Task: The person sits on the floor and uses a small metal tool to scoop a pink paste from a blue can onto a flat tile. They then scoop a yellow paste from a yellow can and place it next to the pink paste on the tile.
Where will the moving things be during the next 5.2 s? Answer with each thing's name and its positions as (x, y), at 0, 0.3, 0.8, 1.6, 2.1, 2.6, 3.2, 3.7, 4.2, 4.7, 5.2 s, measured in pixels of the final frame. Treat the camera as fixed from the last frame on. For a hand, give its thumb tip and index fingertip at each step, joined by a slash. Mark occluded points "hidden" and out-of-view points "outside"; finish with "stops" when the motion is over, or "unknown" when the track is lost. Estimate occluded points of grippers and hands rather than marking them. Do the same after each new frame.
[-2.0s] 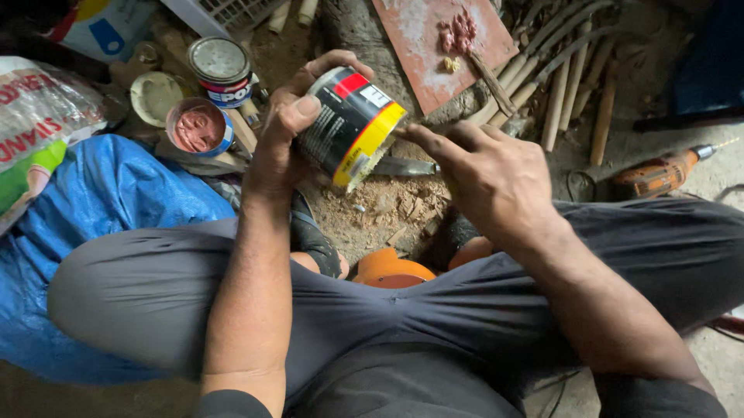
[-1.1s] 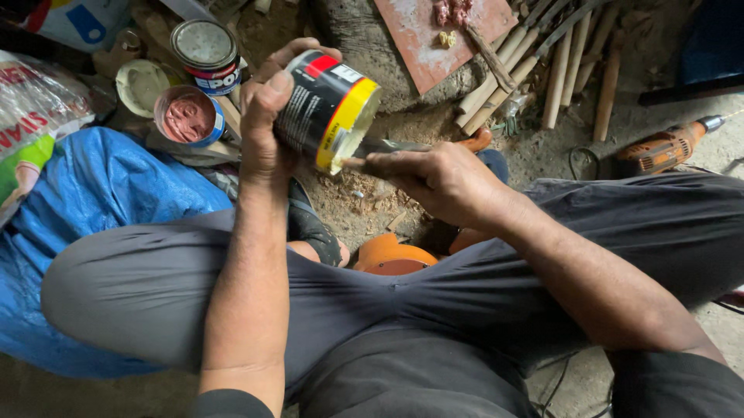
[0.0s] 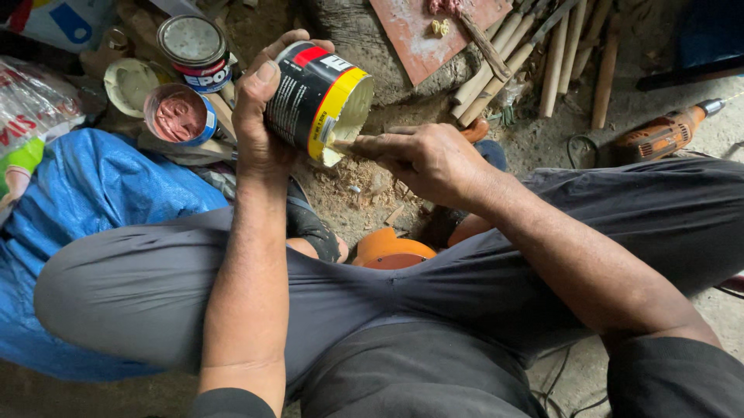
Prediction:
black and yellow epoxy can: (319, 102) (314, 92) (291, 68) (314, 78) (313, 80) (318, 80) (299, 59) (305, 55) (307, 52) (308, 62) (305, 62)
flat wooden scooping stick: (352, 146) (355, 146) (456, 51) (463, 52) (464, 54) (462, 51) (463, 53) (461, 48) (431, 47) (442, 62) (452, 72)
left hand: (268, 70)/(303, 34) (256, 69)/(285, 31) (221, 50)/(253, 20) (249, 47)/(283, 15) (244, 55)/(283, 19) (252, 52)/(288, 19) (216, 44)/(253, 21) (234, 49)/(276, 25) (240, 47)/(273, 24) (226, 42)/(282, 21) (226, 48)/(276, 28)
right hand: (383, 165)/(354, 143) (381, 164)/(359, 143) (464, 64)/(460, 43) (469, 75)/(472, 48) (457, 76)/(471, 49) (468, 57)/(467, 45) (459, 85)/(466, 58) (457, 75)/(464, 47) (454, 80)/(442, 45) (453, 83)/(452, 66) (461, 77)/(459, 68)

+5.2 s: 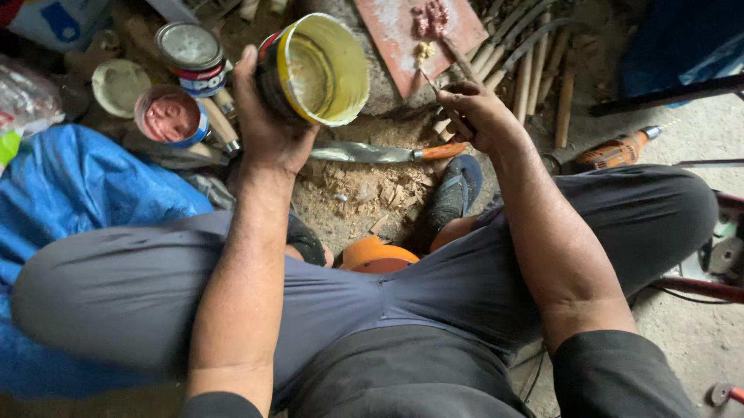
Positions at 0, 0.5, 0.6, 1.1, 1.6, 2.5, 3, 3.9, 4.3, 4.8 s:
black and yellow epoxy can: (314, 70) (315, 72) (312, 71) (322, 89) (338, 92) (329, 95) (332, 92) (331, 99) (307, 89) (331, 97)
flat wooden scooping stick: (437, 92) (441, 92) (444, 96) (452, 55) (408, 110) (369, 145) (380, 118) (357, 159) (365, 123) (358, 151)
left hand: (243, 52)/(290, 38) (247, 54)/(291, 38) (245, 53)/(286, 37) (245, 47)/(308, 28) (280, 44)/(322, 27) (287, 63)/(309, 31) (274, 57)/(315, 23) (277, 74)/(310, 43) (230, 58)/(278, 23) (276, 71)/(311, 36)
right hand: (445, 96)/(443, 89) (460, 91)/(452, 90) (462, 98)/(455, 95) (459, 70)/(458, 60) (432, 121)/(419, 98) (397, 164)/(376, 145) (404, 138)/(392, 116) (375, 177)/(361, 157) (392, 147)/(378, 119) (371, 169)/(353, 146)

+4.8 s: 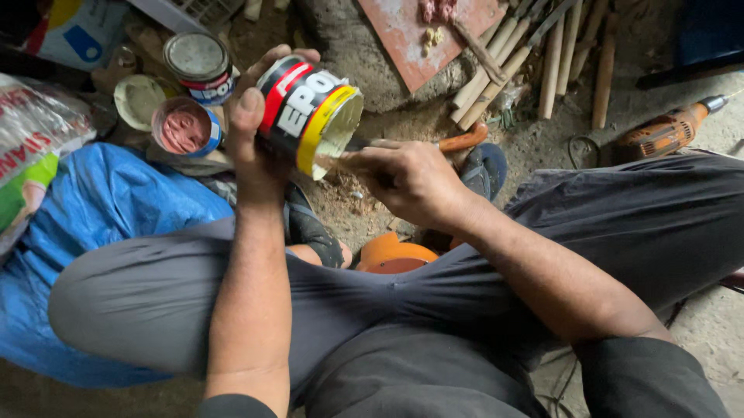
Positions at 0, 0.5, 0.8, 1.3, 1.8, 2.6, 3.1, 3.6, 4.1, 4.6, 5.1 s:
black and yellow epoxy can: (308, 114) (313, 106) (277, 84) (297, 82) (304, 86) (302, 86) (305, 76) (290, 63) (292, 108) (307, 102) (319, 109)
flat wooden scooping stick: (343, 164) (370, 124) (386, 91) (452, 60) (448, 58) (456, 59) (459, 59) (465, 60) outside (427, 110) (369, 121)
left hand: (245, 97)/(284, 54) (261, 82)/(287, 41) (214, 64)/(244, 29) (225, 57)/(257, 25) (231, 62)/(268, 28) (227, 60)/(267, 30) (227, 57)/(273, 34) (214, 67)/(256, 40) (197, 85)/(274, 35) (220, 85)/(282, 19) (270, 80)/(309, 46)
right hand: (358, 181)/(337, 160) (385, 148)/(370, 125) (417, 116)/(405, 102) (463, 83)/(464, 64) (460, 91)/(458, 75) (468, 89)/(468, 68) (466, 92)/(465, 69) (478, 94)/(471, 74) (509, 50)/(518, 16) (470, 134)/(456, 91) (391, 143)/(375, 114)

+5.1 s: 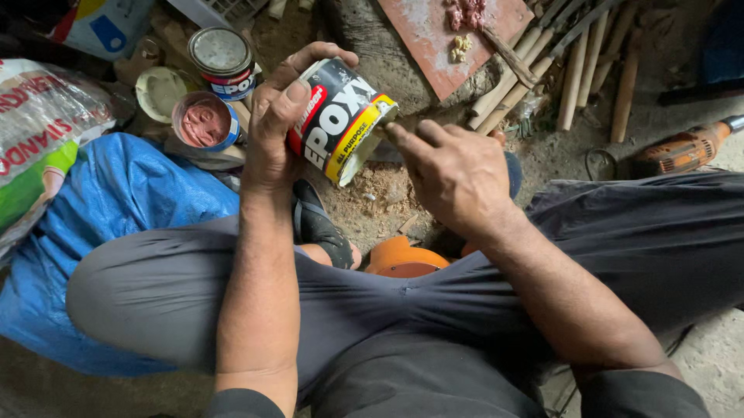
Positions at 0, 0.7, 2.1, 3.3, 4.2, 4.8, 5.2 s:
black and yellow epoxy can: (341, 120) (337, 126) (320, 115) (328, 132) (263, 70) (292, 90) (295, 108)
flat wooden scooping stick: (385, 131) (357, 174) (358, 141) (377, 160) (436, 75) (439, 63) (410, 73)
left hand: (297, 92)/(334, 59) (287, 94)/(319, 62) (283, 104)/(294, 64) (255, 107)/(299, 64) (191, 82)/(220, 50) (266, 85)/(256, 69) (302, 97)/(243, 87)
right hand: (406, 154)/(391, 125) (381, 188)/(367, 170) (393, 157)/(380, 141) (398, 188)/(392, 161) (461, 102)/(454, 84) (465, 91)/(464, 69) (436, 98)/(434, 78)

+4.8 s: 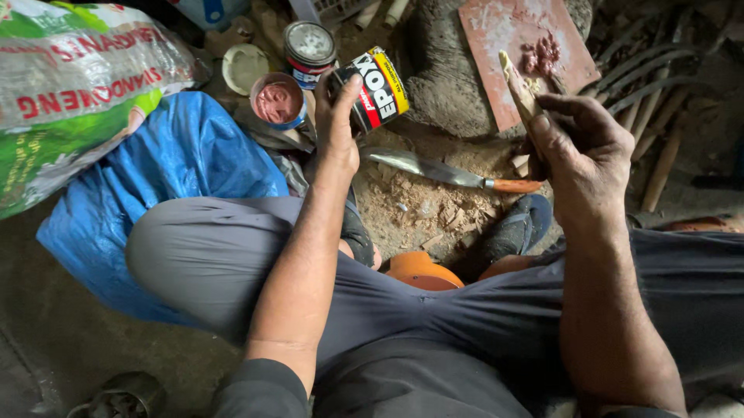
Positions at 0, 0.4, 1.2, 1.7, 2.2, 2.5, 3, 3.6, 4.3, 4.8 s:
black and yellow epoxy can: (370, 91) (362, 109) (351, 116) (354, 104) stops
flat wooden scooping stick: (521, 93) (492, 96) (468, 113) (466, 114) (448, 111) (458, 109) (454, 106) (456, 104) (567, 62) (701, 11)
small yellow can of paste: (245, 69) (245, 69) (245, 69) (245, 69) (245, 69) (245, 69) (245, 69) (200, 34) (374, 10) outside
left hand: (353, 80)/(344, 66) (374, 100)/(323, 79) (373, 137)/(344, 86) (370, 118)/(356, 63) (200, 45)/(207, 53) (201, 36)/(203, 57) (251, 25)/(242, 35) outside/(200, 14) (318, 6)/outside (412, 18)/(458, 13)
right hand: (539, 121)/(541, 102) (510, 121)/(512, 105) (487, 136)/(483, 118) (489, 141)/(487, 122) (468, 132)/(467, 111) (474, 129)/(473, 108) (467, 124)/(469, 110) (471, 123)/(471, 106) (583, 99)/(578, 77) (713, 63)/(704, 46)

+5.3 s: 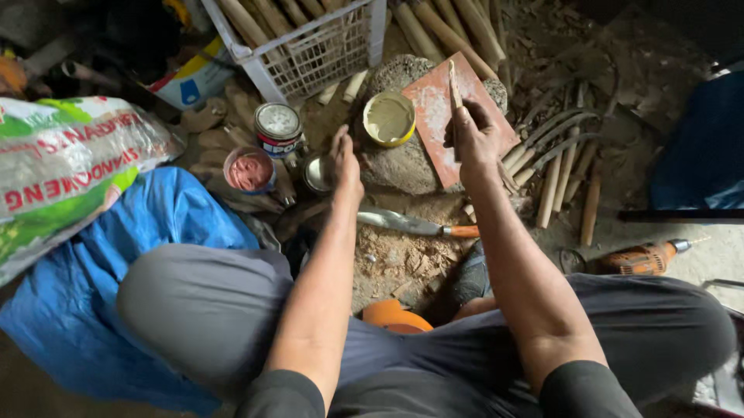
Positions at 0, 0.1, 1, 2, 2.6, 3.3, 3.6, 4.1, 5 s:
flat wooden scooping stick: (456, 93) (439, 95) (481, 128) (440, 190) (420, 205) (410, 214) (422, 198) (433, 168) (484, 157)
small yellow can of paste: (389, 120) (389, 120) (403, 159) (406, 172) (401, 174) (393, 172) (387, 161) (404, 177) (391, 163)
left hand: (344, 127)/(347, 116) (350, 113)/(356, 109) (362, 143)/(401, 126) (394, 150)/(417, 136) (386, 151)/(409, 138) (375, 153)/(395, 133) (356, 139)/(384, 123) (370, 147)/(403, 147) (356, 141)/(380, 138)
right hand: (459, 107)/(453, 103) (442, 104)/(440, 103) (485, 146)/(482, 132) (462, 210)/(448, 189) (441, 221)/(431, 206) (423, 224)/(418, 212) (439, 208)/(429, 200) (454, 179)/(446, 165) (488, 164)/(491, 159)

